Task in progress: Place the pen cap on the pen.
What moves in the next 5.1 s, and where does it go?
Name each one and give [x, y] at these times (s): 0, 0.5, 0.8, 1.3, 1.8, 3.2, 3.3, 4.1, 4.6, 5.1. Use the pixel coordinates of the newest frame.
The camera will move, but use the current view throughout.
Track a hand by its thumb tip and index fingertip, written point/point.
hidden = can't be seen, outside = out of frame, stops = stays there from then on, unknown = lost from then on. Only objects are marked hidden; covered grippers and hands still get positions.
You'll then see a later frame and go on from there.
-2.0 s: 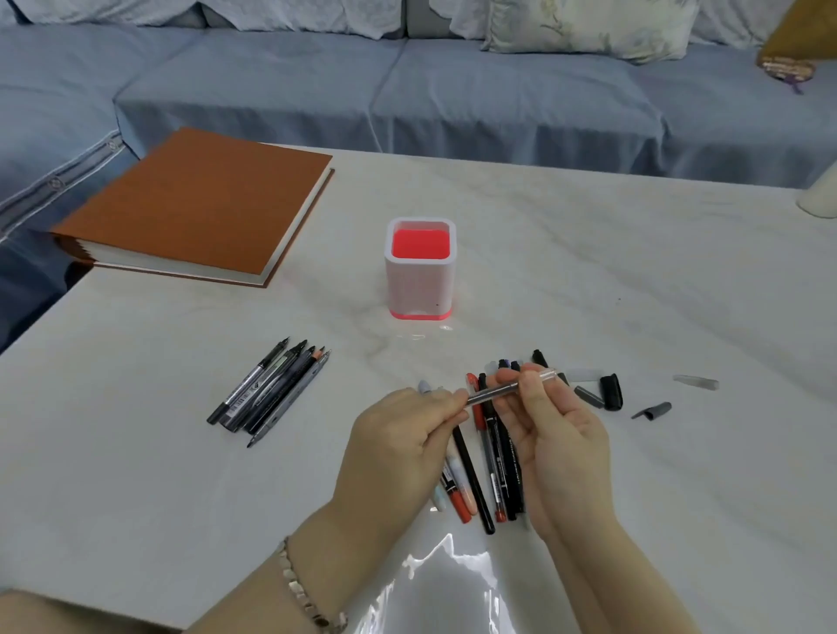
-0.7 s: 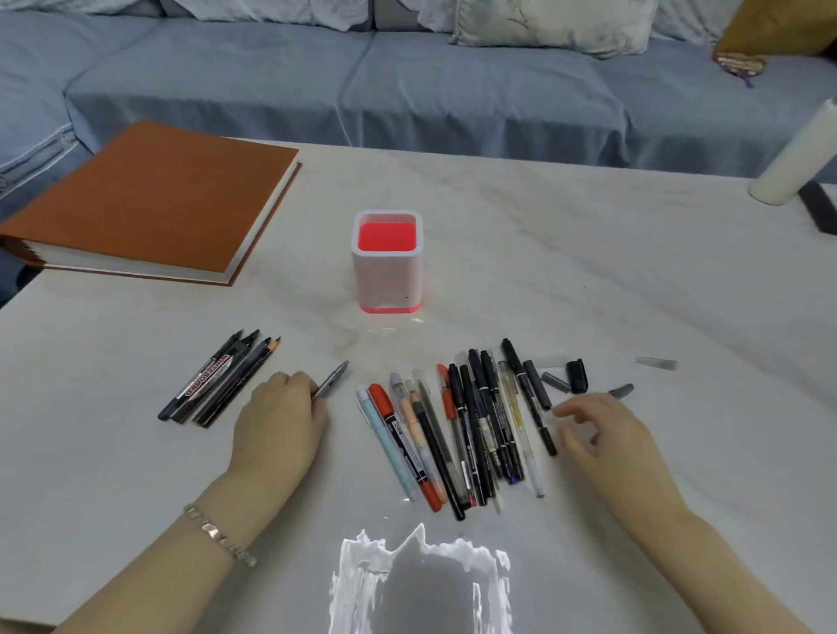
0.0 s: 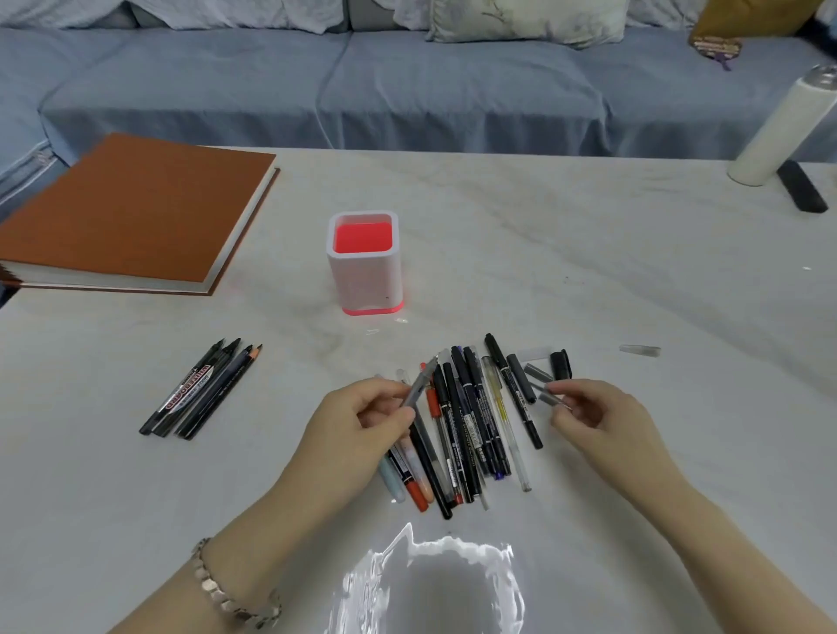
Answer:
gray double-ended pen: [408, 403] [404, 407] [405, 412] [420, 417] [374, 368] [359, 402] [356, 406] [406, 405] [424, 424] [437, 456]
gray pen cap with clip: [555, 396] [504, 379] [489, 398] [485, 416] [411, 334] [319, 395] [317, 402] [412, 363] [413, 385] hidden
small gray pen cap: [538, 373] [538, 373] [538, 373] [538, 373] [533, 370] [482, 436] [482, 437] hidden hidden hidden
gel pen with dark translucent barrel: hidden hidden hidden hidden hidden hidden hidden hidden [286, 391] [302, 377]
black pencil: [225, 391] [225, 391] [225, 391] [225, 391] [225, 391] [225, 391] [225, 391] [237, 369] [272, 374] [312, 380]
left hand: [411, 406]/[427, 397] [425, 423]/[450, 401] [431, 422]/[461, 405] [448, 420]/[471, 416] [395, 370]/[418, 368] [379, 401]/[362, 389] [385, 411]/[367, 400] [241, 402]/[232, 377] [282, 401]/[275, 402] [306, 393]/[306, 405]
right hand: [556, 410]/[536, 392] [513, 383]/[504, 371] [490, 403]/[484, 392] [496, 421]/[477, 412] [549, 372]/[532, 370] [456, 435]/[437, 421] [456, 435]/[436, 421] [449, 419]/[458, 439] [453, 432]/[456, 406] [533, 424]/[524, 411]

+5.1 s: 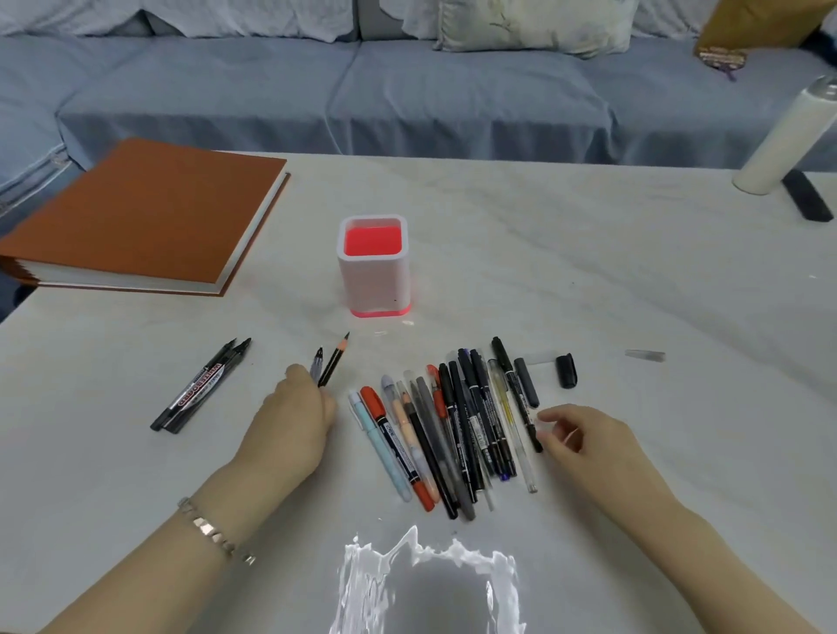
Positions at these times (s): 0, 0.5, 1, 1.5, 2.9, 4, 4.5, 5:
gel pen with dark translucent barrel: [313, 376] [383, 400] [394, 382] [427, 386] [443, 435] [509, 422] stops
frosted pen cap: [540, 357] [530, 365] [516, 376] [509, 402] [494, 404] [458, 417] stops
black pencil: [323, 379] [416, 387] [399, 424] [411, 388] [422, 410] [425, 397] [449, 389] [450, 412]
clear pencil cap: [645, 354] [645, 354] [645, 354] [645, 354] [645, 354] [645, 354] [623, 346] [545, 345]
left hand: [316, 392]/[316, 404] [411, 389]/[422, 388] [398, 395]/[424, 417] [420, 391]/[453, 406] [454, 447]/[475, 450] [424, 404]/[453, 398] [449, 400]/[468, 374] [453, 417]/[470, 397]
right hand: [539, 426]/[530, 414] [550, 361]/[529, 342] [506, 394]/[502, 371] [505, 428]/[495, 404] [472, 411]/[497, 395] [562, 371]/[544, 356] [621, 357]/[613, 348] [539, 340]/[527, 332]

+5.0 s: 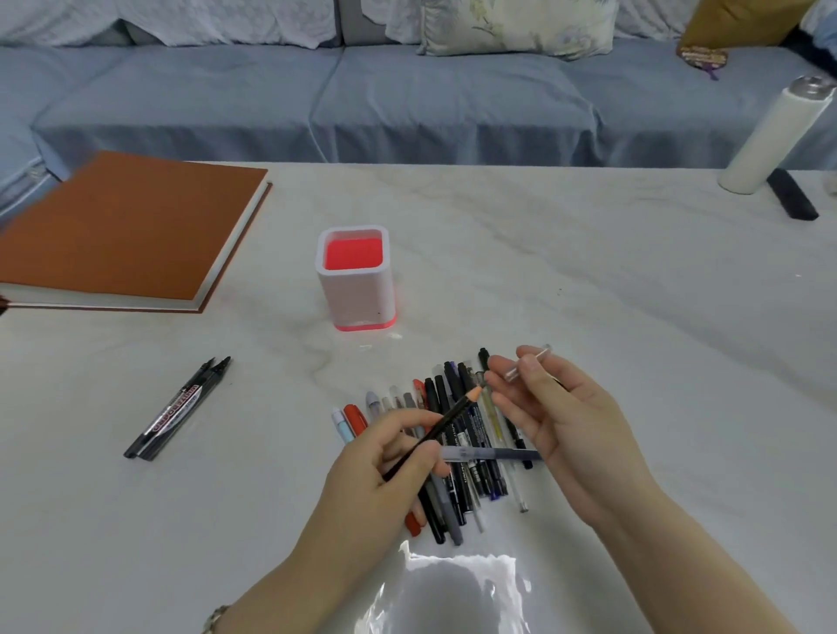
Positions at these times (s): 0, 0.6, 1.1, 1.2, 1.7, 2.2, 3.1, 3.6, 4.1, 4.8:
black pencil: [432, 434] [422, 446] [418, 471] [448, 464] [500, 487] [543, 506] hidden hidden hidden hidden
clear pencil cap: [527, 362] [480, 387] [439, 409] [420, 394] hidden hidden hidden hidden hidden hidden
black whiteboard marker: [182, 409] [182, 409] [182, 409] [182, 409] [227, 412] [311, 410] [410, 435] [422, 437] [435, 423] [423, 441]
black marker cap: [559, 391] [559, 391] [559, 391] [559, 391] [559, 391] [559, 388] [511, 380] [482, 405] [482, 385] [386, 399]
black and silver rollerball pen: [169, 408] [169, 408] [169, 408] [169, 408] [227, 394] [291, 402] [294, 455] [294, 455] [294, 455] [295, 436]
left hand: [434, 440]/[451, 419] [423, 453]/[438, 437] [392, 439]/[409, 461] [300, 415]/[306, 396] [230, 420]/[219, 413] [317, 409]/[315, 408] [425, 436]/[432, 420] [433, 444]/[446, 423] [430, 432]/[447, 423] [299, 427]/[296, 429]
right hand: [521, 356]/[508, 348] [481, 381]/[470, 371] [439, 405]/[438, 387] [433, 392]/[438, 365] [410, 424]/[402, 409] [544, 379]/[536, 369] [494, 372]/[486, 370] [466, 406]/[455, 395] [454, 397]/[448, 387] [434, 407]/[434, 374]

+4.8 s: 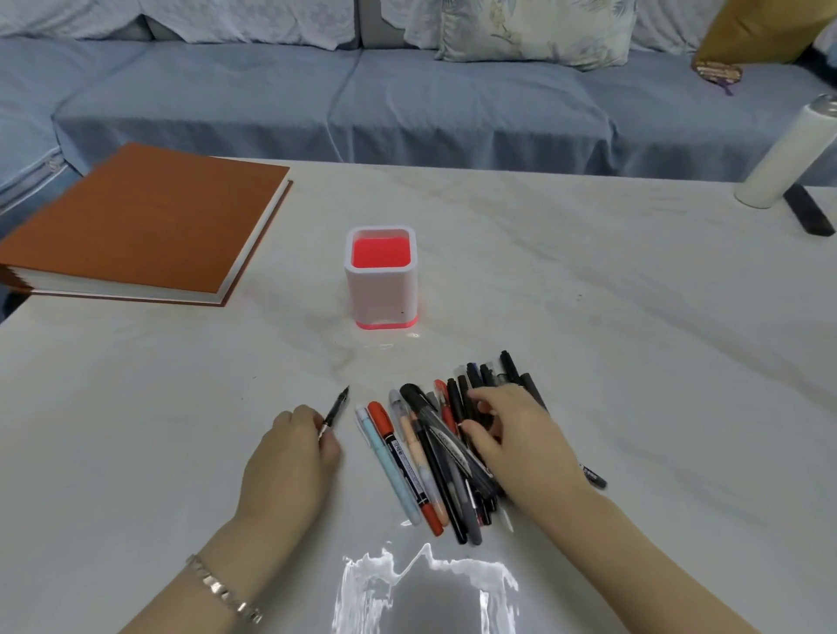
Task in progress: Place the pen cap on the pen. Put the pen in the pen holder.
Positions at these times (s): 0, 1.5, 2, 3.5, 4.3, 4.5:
white and pink pen holder: [383, 277] [383, 277] [383, 277] [301, 322] [344, 374] [345, 375]
gel pen with dark translucent barrel: [543, 448] [543, 448] hidden [444, 240] [364, 339] [364, 339]
frosted pen cap: [497, 412] [497, 412] hidden [499, 182] [365, 310] [365, 310]
black and silver rollerball pen: [322, 431] [450, 421] [469, 420] [448, 254] [331, 372] [331, 372]
dark gray pen cap: [534, 391] [548, 371] [509, 400] [506, 208] [356, 370] [356, 370]
left hand: [325, 422]/[322, 424] [444, 428]/[457, 420] [466, 430]/[480, 416] [288, 335]/[292, 325] [338, 391]/[344, 379] [338, 393]/[342, 377]
right hand: [462, 407]/[460, 374] [558, 357]/[540, 351] [516, 387]/[497, 381] [460, 221]/[443, 210] [494, 378]/[528, 358] [495, 384]/[514, 385]

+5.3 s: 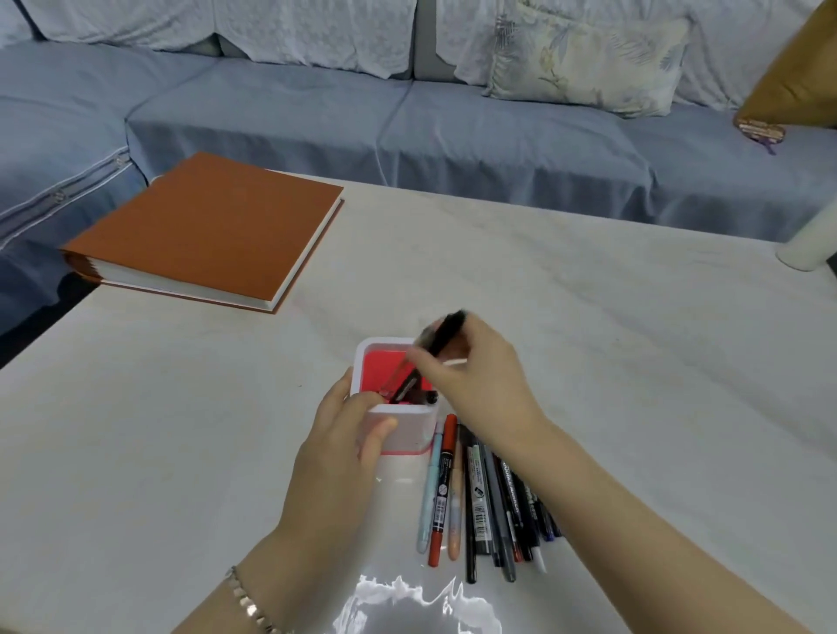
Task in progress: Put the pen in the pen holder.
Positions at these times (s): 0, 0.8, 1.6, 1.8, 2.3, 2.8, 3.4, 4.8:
black marker and clear pen bunch: [426, 354] [386, 357] stops
pair of slim black markers: [532, 507] [547, 462] [404, 362] [404, 362] [404, 362] [404, 362] [404, 362] hidden
clear pen with blue cap: hidden [531, 473] [531, 473] [531, 473] [534, 473] [493, 330] [680, 449] [680, 449]
slim black markers with white lettering: [514, 503] [514, 503] [514, 503] [514, 503] [514, 503] [514, 503] [503, 479] [441, 325]
left hand: [389, 415]/[396, 401] [389, 417]/[397, 399] [391, 415]/[405, 401] [388, 416]/[397, 401] [389, 416]/[392, 400] [390, 415]/[395, 395] [389, 415]/[394, 396] [400, 410]/[416, 402]
right hand: [410, 343]/[418, 330] [525, 441]/[544, 450] [466, 367]/[473, 348] [524, 422]/[554, 399] [509, 455]/[528, 461] [463, 325]/[465, 312] [483, 451]/[515, 444] [427, 330]/[452, 249]

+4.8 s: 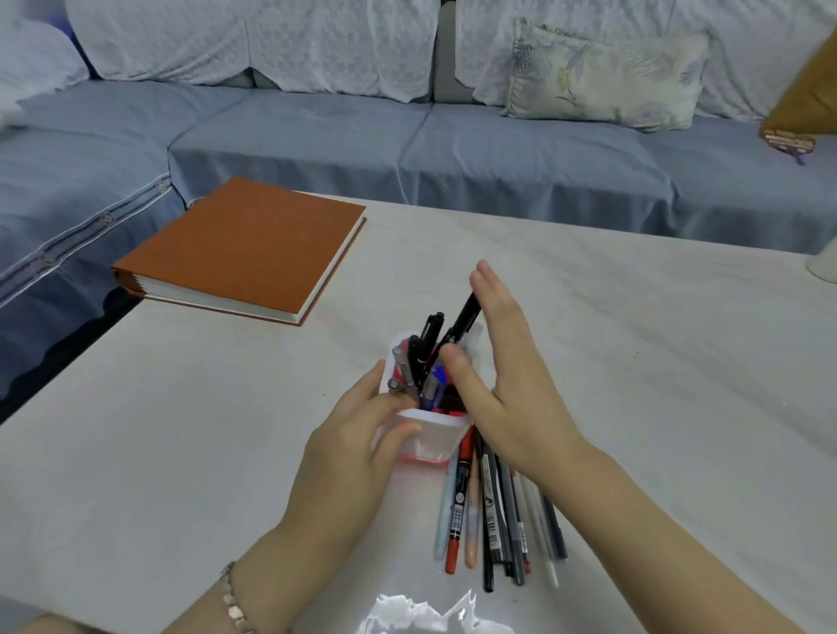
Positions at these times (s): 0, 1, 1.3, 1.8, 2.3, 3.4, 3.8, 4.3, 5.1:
white and pink pen holder: [426, 405] [637, 455] [641, 455] [625, 461] [635, 465] [625, 458] [624, 457] [627, 465] [625, 464]
black pencil: hidden [551, 539] [551, 539] [551, 539] [551, 539] [471, 511] [453, 475] [664, 361] hidden
black whiteboard marker: [492, 503] [486, 483] [458, 446] [557, 322] [628, 399] [636, 417] stops
black marker cap: hidden [480, 431] [466, 421] [543, 258] [636, 382] [639, 414] stops
slim black markers with white lettering: [455, 333] [677, 406] [677, 406] [677, 406] hidden hidden hidden hidden hidden
red and black marker: [459, 502] [465, 497] [452, 436] [559, 363] [612, 396] [593, 423] [593, 423] hidden hidden
peach pen with translucent cap: [473, 506] [473, 506] [473, 506] [473, 506] [473, 506] [480, 487] [477, 445] [662, 369] hidden
left hand: [417, 416]/[432, 408] [508, 469]/[465, 451] [473, 440]/[458, 438] [579, 306]/[578, 296] [654, 410]/[658, 393] [491, 454]/[470, 427] [472, 418]/[477, 431] [642, 358]/[660, 347] [650, 381]/[667, 382]
right hand: [443, 340]/[466, 264] [625, 471]/[669, 408] [623, 471]/[678, 410] [612, 477]/[653, 404] [615, 480]/[645, 414] [612, 481]/[649, 413] [616, 484]/[644, 405] [618, 480]/[649, 416] [614, 477]/[653, 421]

